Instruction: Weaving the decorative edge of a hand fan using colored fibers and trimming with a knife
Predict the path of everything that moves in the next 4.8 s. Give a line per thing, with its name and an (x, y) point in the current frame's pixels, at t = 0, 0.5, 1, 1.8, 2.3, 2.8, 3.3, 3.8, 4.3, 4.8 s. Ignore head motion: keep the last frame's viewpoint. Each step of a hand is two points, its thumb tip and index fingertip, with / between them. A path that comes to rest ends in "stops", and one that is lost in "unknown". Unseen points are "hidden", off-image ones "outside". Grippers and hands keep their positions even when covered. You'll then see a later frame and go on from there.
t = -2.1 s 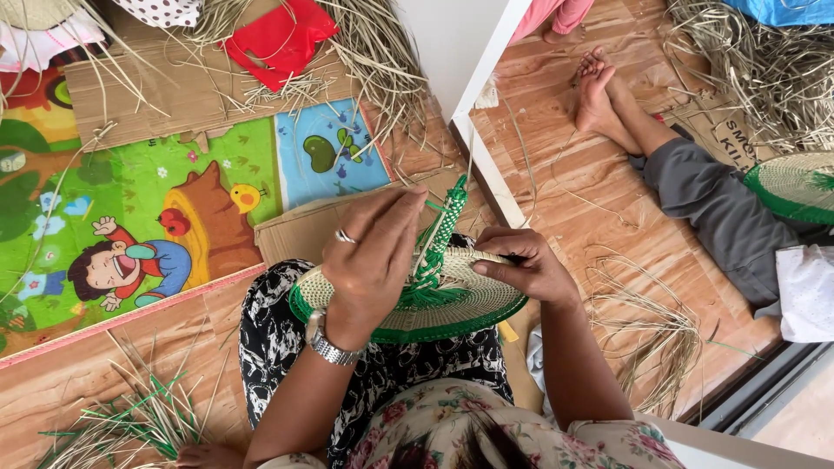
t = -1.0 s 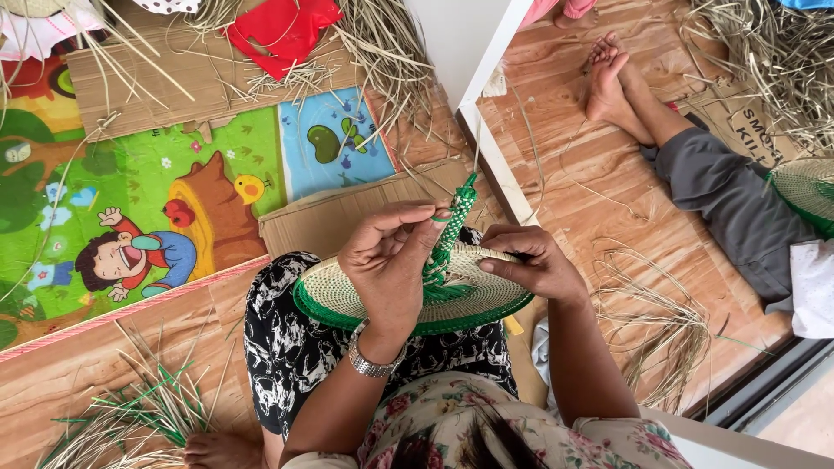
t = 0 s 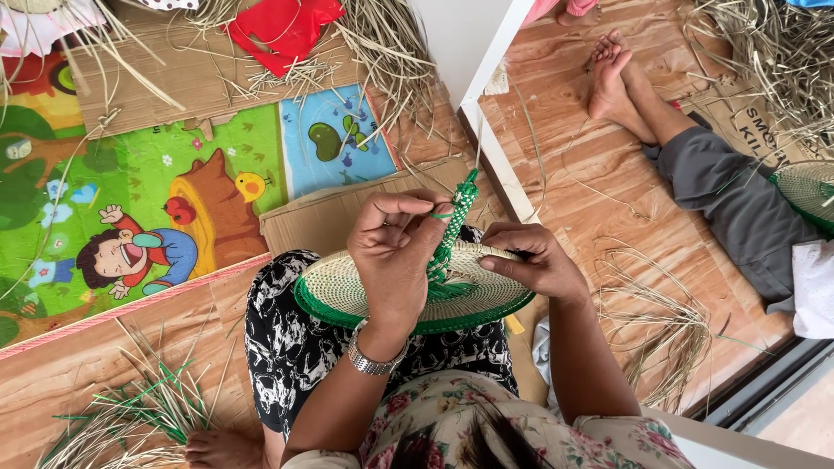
small black-handled knife: (520, 254) (519, 254) (519, 257) (520, 258) (518, 258) (517, 257) (524, 228) (513, 217) (519, 220) (514, 225)
left hand: (450, 207)/(426, 206) (442, 212)/(418, 216) (451, 212)/(425, 213) (451, 220)/(426, 221) (458, 221)/(439, 221) (454, 225)/(445, 209) (450, 195)/(437, 184) (457, 212)/(445, 203) stops
right hand: (483, 266)/(482, 264) (482, 266)/(481, 267) (482, 267)/(482, 267) (482, 270)/(482, 270) (481, 270)/(481, 270) (480, 269)/(480, 267) (483, 250)/(474, 222) (461, 211)/(474, 200) (495, 208)/(493, 216) (520, 206)/(521, 217)

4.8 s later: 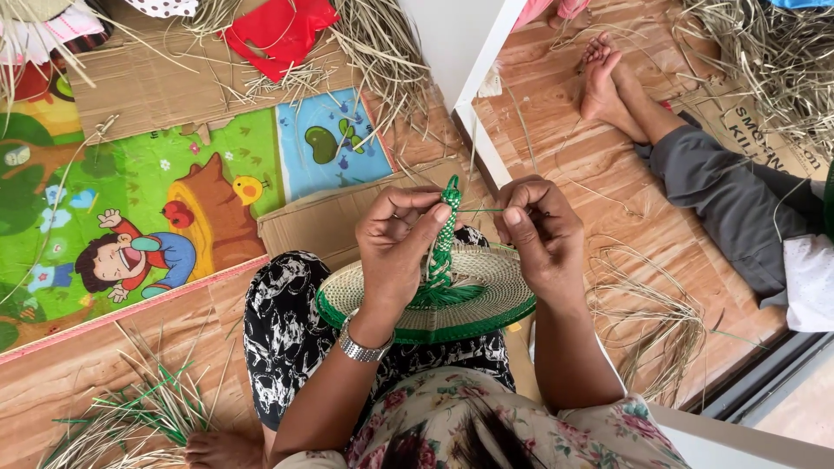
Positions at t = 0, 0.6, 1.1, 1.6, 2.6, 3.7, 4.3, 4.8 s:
small black-handled knife: (506, 224) (500, 231) (501, 227) (489, 227) hidden hidden (561, 236) (573, 243)
left hand: (447, 209)/(435, 199) (448, 209)/(437, 198) (437, 208)/(430, 200) (431, 204)/(431, 182) (457, 215)/(429, 166) (435, 216)/(431, 192) (435, 222)/(436, 198) (446, 222)/(440, 196)
right hand: (511, 205)/(512, 215) (453, 229)/(468, 201) (464, 215)/(470, 220) (446, 221)/(455, 226) (464, 223)/(471, 228) (466, 210)/(448, 205) (472, 214)/(449, 208) (484, 214)/(452, 209)

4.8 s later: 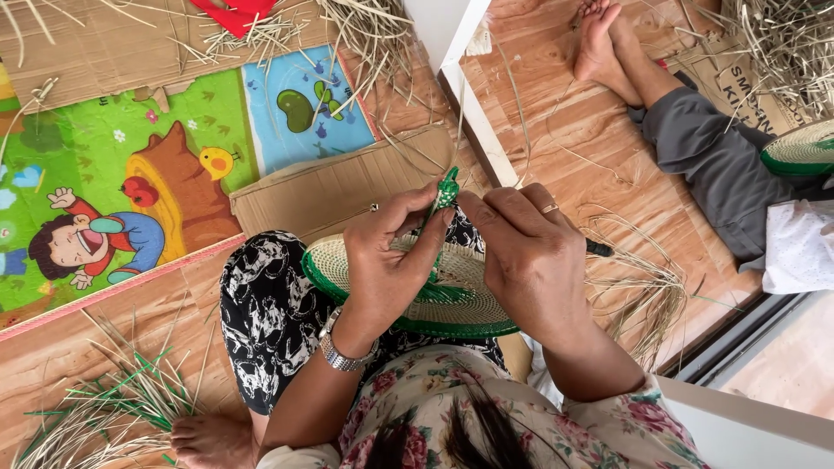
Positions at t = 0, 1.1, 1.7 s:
small black-handled knife: (594, 246) (564, 209) (556, 207)
left hand: (448, 212)/(442, 184) (409, 224)/(422, 200) (413, 261)/(407, 257)
right hand: (493, 207)/(456, 200) (462, 204)/(441, 205) (462, 226)/(444, 212)

